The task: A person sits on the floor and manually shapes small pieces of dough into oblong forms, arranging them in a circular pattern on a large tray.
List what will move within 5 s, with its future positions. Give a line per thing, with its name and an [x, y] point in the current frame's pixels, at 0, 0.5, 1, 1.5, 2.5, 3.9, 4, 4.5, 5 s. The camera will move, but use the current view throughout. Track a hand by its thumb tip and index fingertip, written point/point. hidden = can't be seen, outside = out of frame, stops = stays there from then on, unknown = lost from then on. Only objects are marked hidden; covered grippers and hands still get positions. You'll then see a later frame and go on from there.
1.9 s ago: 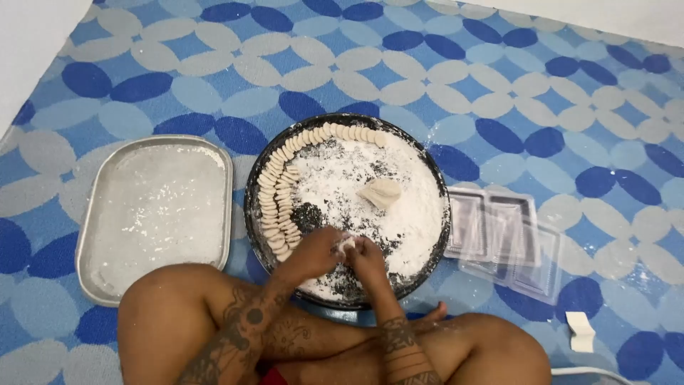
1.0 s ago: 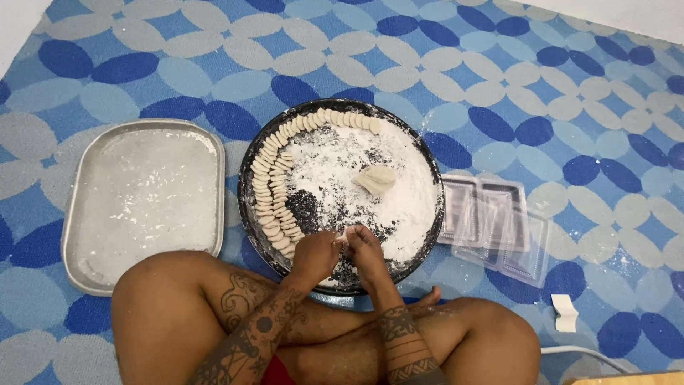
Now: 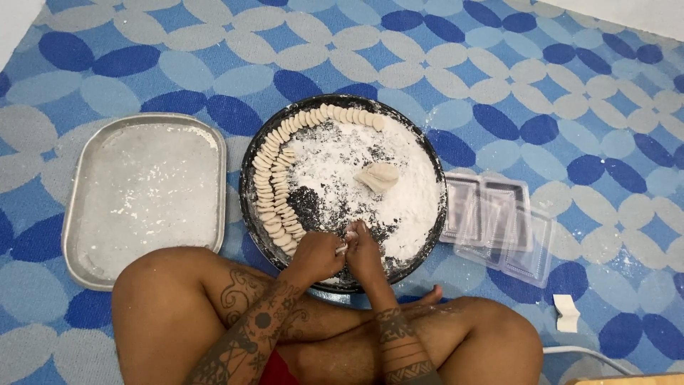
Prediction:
small dough piece: [346, 242] [339, 240] [336, 230] [338, 231] stops
small dough piece: hidden [374, 226] [349, 246] hidden hidden hidden hidden hidden hidden
left hand: [345, 252]/[332, 262] [344, 243]/[334, 256] [337, 235]/[335, 232] [340, 237]/[333, 236] [350, 235]/[347, 235] [337, 221]/[340, 224] [340, 224]/[342, 225] [335, 226]/[338, 229] [340, 220]/[343, 229]
right hand: [349, 238]/[344, 233] [374, 234]/[368, 233] [343, 247]/[339, 242] [346, 230]/[343, 227] [357, 222]/[352, 233] [349, 228]/[350, 218] [348, 228]/[353, 216] [340, 234]/[346, 220] [338, 232]/[347, 225]

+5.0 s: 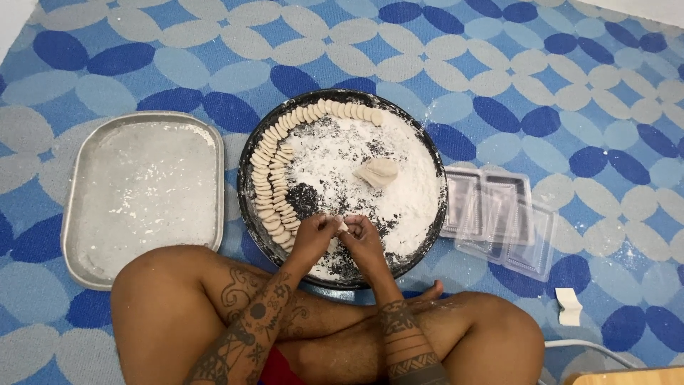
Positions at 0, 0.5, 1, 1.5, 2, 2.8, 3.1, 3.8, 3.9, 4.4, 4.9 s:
small dough piece: [342, 227] [336, 228] [336, 224] [339, 225] [376, 214] [386, 206] [391, 210] [373, 210] [359, 211] [340, 217] [274, 133]
left hand: [339, 216]/[343, 226] [332, 217]/[337, 228] [328, 216]/[335, 232] [341, 225]/[342, 223] [331, 218]/[327, 212] [341, 221]/[340, 215] [342, 221]/[339, 215] [345, 216]/[343, 214] [346, 214]/[342, 212] [335, 217]/[337, 219] [280, 143]/[274, 134]
right hand: [337, 229]/[346, 221] [334, 233]/[341, 223] [338, 230]/[341, 220] [342, 227]/[340, 228] [373, 217]/[377, 218] [379, 211]/[390, 212] [390, 213]/[397, 212] [375, 209]/[372, 208] [359, 209]/[354, 209] [345, 219]/[340, 219] [326, 254]/[330, 248]

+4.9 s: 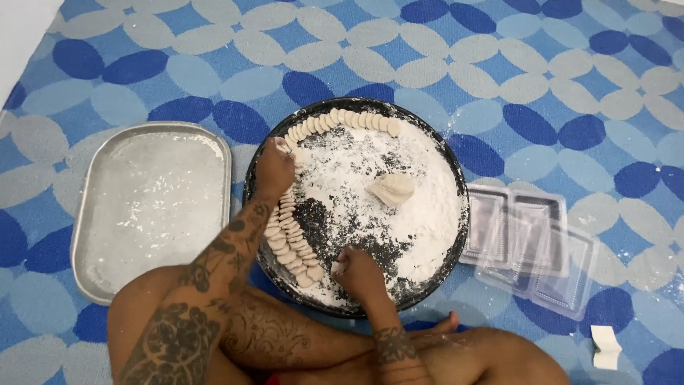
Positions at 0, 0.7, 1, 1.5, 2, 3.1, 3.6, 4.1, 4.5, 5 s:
small dough piece: [283, 147] [297, 159] stops
small dough piece: [337, 267] [339, 248] [357, 246] [347, 267] [350, 254] [351, 253] [355, 251] [354, 250] [352, 254] [345, 247]
left hand: [290, 156]/[284, 146] [300, 177]/[301, 176] [348, 257]/[354, 231] [340, 261]/[341, 261] [346, 250]/[335, 242] [343, 248]/[347, 248] [354, 255]/[351, 242] [351, 254]/[352, 240] [350, 255]/[353, 248] [344, 251]/[344, 249]
right hand: [334, 276]/[339, 268] [333, 253]/[340, 250] [359, 246]/[356, 249] [350, 264]/[346, 261] [355, 255]/[354, 251] [353, 255]/[350, 248] [361, 249]/[355, 248] [361, 246]/[363, 243] [362, 243]/[356, 242] [354, 248]/[355, 241]

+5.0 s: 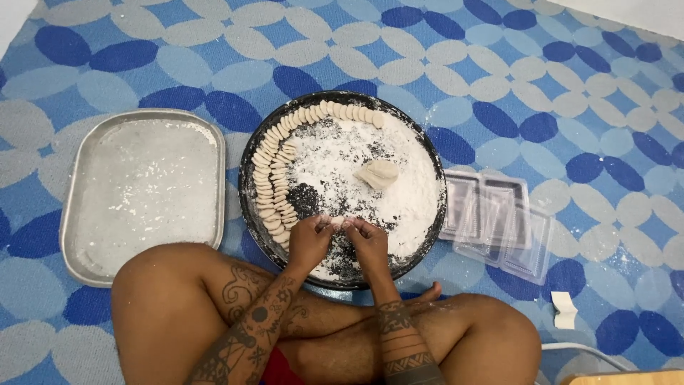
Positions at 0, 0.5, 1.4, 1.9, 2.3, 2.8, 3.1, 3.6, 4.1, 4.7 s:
small dough piece: [337, 222] [342, 225] [344, 221] [340, 227] [342, 230] [339, 226] [342, 225] [338, 229] [346, 221] [312, 169]
left hand: [335, 228]/[333, 227] [338, 227]/[339, 225] [341, 220]/[335, 216] [327, 220]/[337, 226] [339, 226]/[336, 223] [335, 229]/[341, 230] [339, 221]/[337, 216] [331, 223]/[334, 229] [335, 228]/[340, 215] [309, 177]/[310, 175]
right hand: [344, 224]/[345, 218] [349, 226]/[355, 214] [347, 223]/[345, 216] [348, 226]/[348, 217] [346, 227]/[342, 221] [346, 228]/[352, 216] [348, 225]/[348, 218] [336, 233]/[346, 219] [348, 225]/[351, 219] [351, 207]/[348, 206]

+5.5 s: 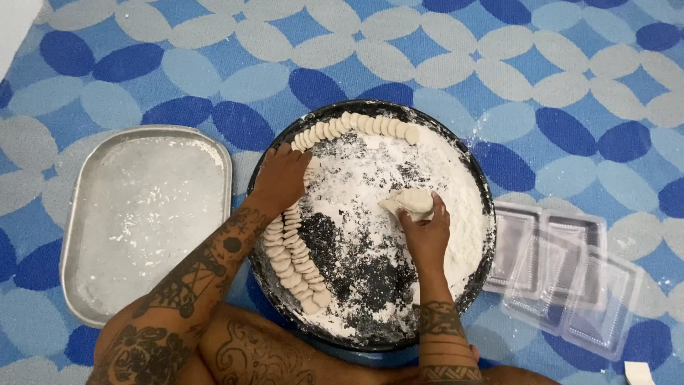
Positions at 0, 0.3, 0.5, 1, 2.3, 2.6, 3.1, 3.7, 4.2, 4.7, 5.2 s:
large dough lump: [410, 202] [407, 207] [402, 212] [387, 269] [379, 303] [387, 285] [385, 277] [384, 310] [396, 285] [399, 276] [393, 302]
left hand: [302, 172]/[308, 159] [301, 173]/[309, 165] [308, 189]/[320, 170] [395, 306]/[380, 247] [386, 310]/[386, 320] [395, 312]/[374, 254] [379, 297]/[371, 267] [379, 351]/[378, 340] [402, 316]/[391, 306] [375, 293]/[370, 270] [385, 338]/[372, 336]
right hand: [401, 213]/[433, 195] [396, 216]/[426, 209] [386, 220]/[413, 212] [371, 269]/[383, 255] [402, 260]/[393, 283] [406, 249]/[402, 266] [378, 258]/[392, 252] [408, 271]/[401, 296] [440, 252]/[421, 253] [389, 257]/[407, 260] [426, 266]/[419, 275]

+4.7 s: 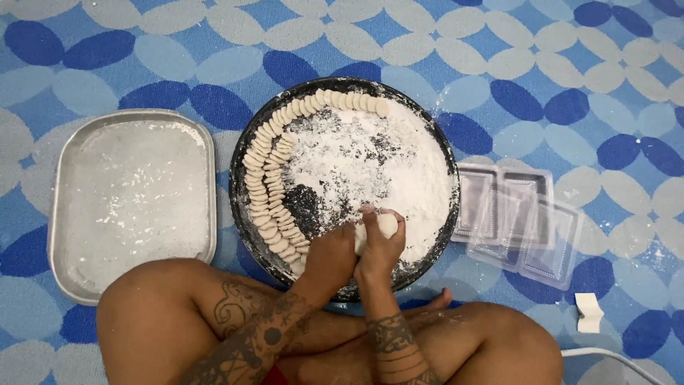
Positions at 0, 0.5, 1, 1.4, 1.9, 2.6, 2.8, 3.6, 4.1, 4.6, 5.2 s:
large dough lump: [375, 229] [371, 249] [382, 240] [377, 236] [376, 236] [383, 214] [376, 209] [354, 211] stops
short dough strip: hidden hidden hidden hidden hidden [357, 258] [346, 237] [358, 239] [352, 244] [343, 238] [348, 252]
left hand: [355, 250]/[349, 230] [366, 280]/[354, 281] [386, 256]/[367, 276] [376, 267]/[359, 266] [372, 268]/[361, 267] [365, 265]/[357, 268] [362, 242]/[361, 245] [353, 237]/[356, 238] [355, 239]/[351, 235] [339, 226]/[336, 224] [321, 205]/[324, 204]
right hand: [364, 208]/[380, 212] [398, 216]/[392, 223] [415, 207]/[404, 216] [387, 201]/[388, 210] [404, 186]/[395, 196] [402, 179]/[395, 185] [371, 196]/[379, 192] [357, 245]/[357, 228] [345, 251]/[343, 249] [340, 243]/[341, 239] [336, 259]/[347, 259]

